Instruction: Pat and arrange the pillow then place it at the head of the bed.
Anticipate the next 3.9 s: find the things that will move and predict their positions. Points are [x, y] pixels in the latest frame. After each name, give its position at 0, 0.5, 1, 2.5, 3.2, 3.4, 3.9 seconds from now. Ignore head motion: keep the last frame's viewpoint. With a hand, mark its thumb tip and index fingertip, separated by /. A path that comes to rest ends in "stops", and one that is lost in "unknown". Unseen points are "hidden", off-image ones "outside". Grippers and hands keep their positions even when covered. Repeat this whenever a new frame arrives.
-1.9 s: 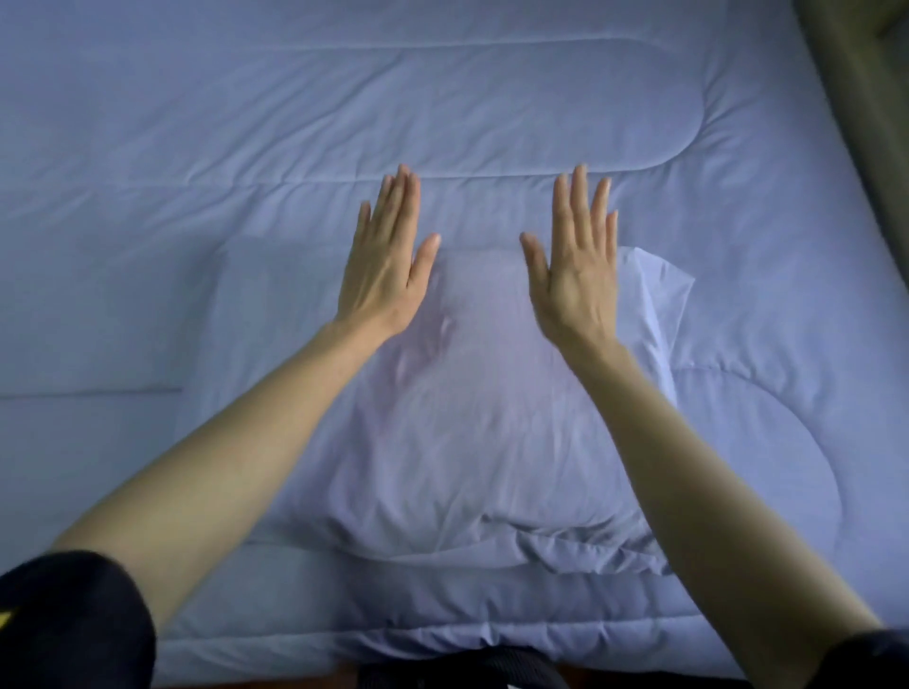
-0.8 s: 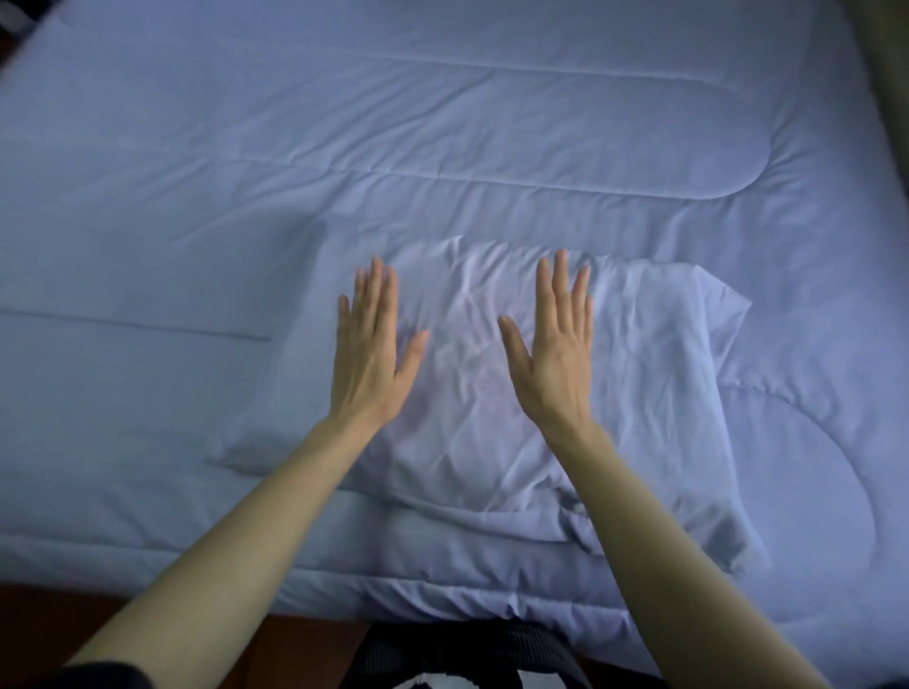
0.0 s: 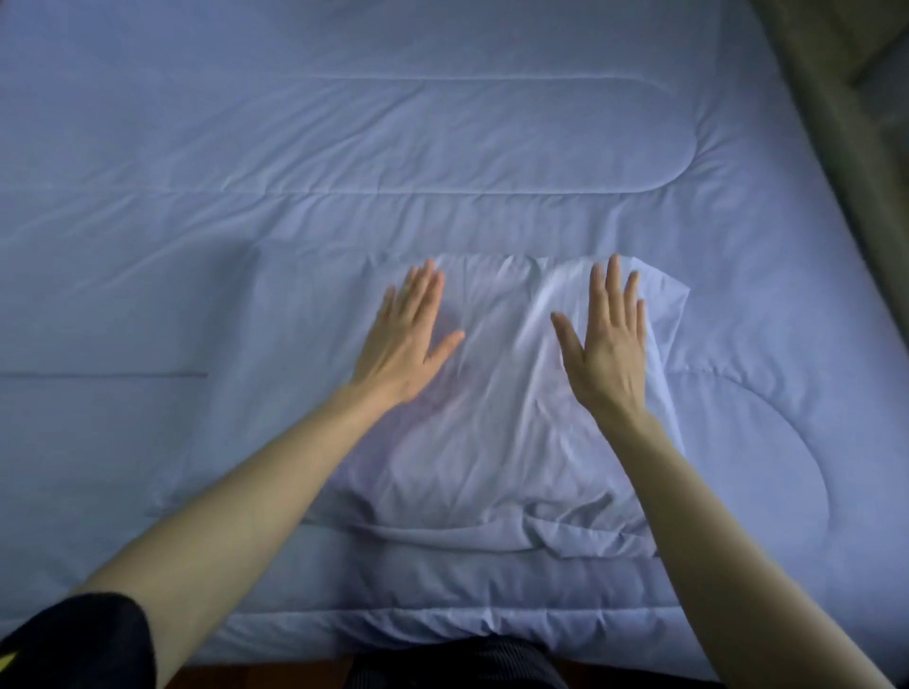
lavender pillow: [447, 398] [447, 398] [465, 424] outside outside outside outside
left hand: [455, 322]/[427, 268] [424, 322]/[411, 289] [383, 284]/[372, 276] outside outside outside outside
right hand: [559, 304]/[605, 259] [499, 319]/[518, 278] [505, 307]/[540, 305] outside outside outside outside

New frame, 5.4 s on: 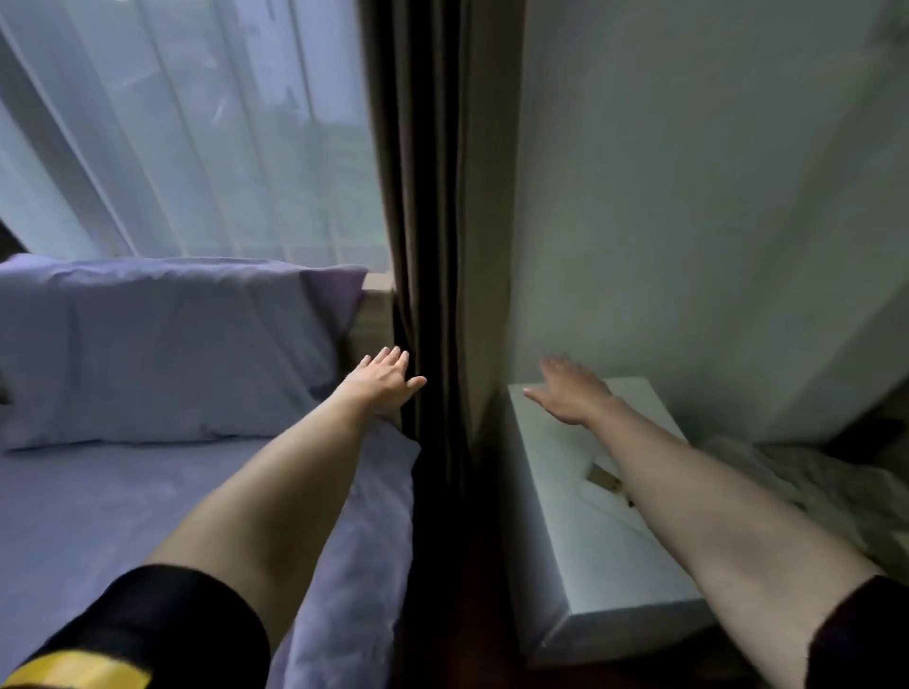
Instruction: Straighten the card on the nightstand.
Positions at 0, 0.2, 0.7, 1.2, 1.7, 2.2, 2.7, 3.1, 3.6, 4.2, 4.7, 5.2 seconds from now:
white illustrated card with brown stand: [614, 492] [614, 492] [614, 492] [614, 492] [614, 492] [627, 499] [628, 477] [630, 456] [622, 451] [607, 423] [563, 369] [562, 372]
left hand: [427, 379]/[408, 351] [502, 410]/[484, 381] [613, 499]/[587, 472] [623, 525]/[595, 491] [624, 523]/[595, 490] [669, 556]/[633, 524] [637, 500]/[607, 493] [617, 454]/[592, 444] [610, 448]/[586, 434] [593, 419]/[572, 407] [550, 373]/[540, 360] [553, 371]/[540, 361]
right hand: [529, 389]/[550, 363] [600, 427]/[617, 399] [644, 480]/[635, 456] [608, 485]/[593, 459] [616, 487]/[605, 453] [669, 504]/[665, 482] [668, 485]/[663, 473] [662, 443]/[654, 429] [656, 451]/[642, 437] [642, 424]/[625, 419] [595, 372]/[587, 375] [591, 370]/[582, 370]

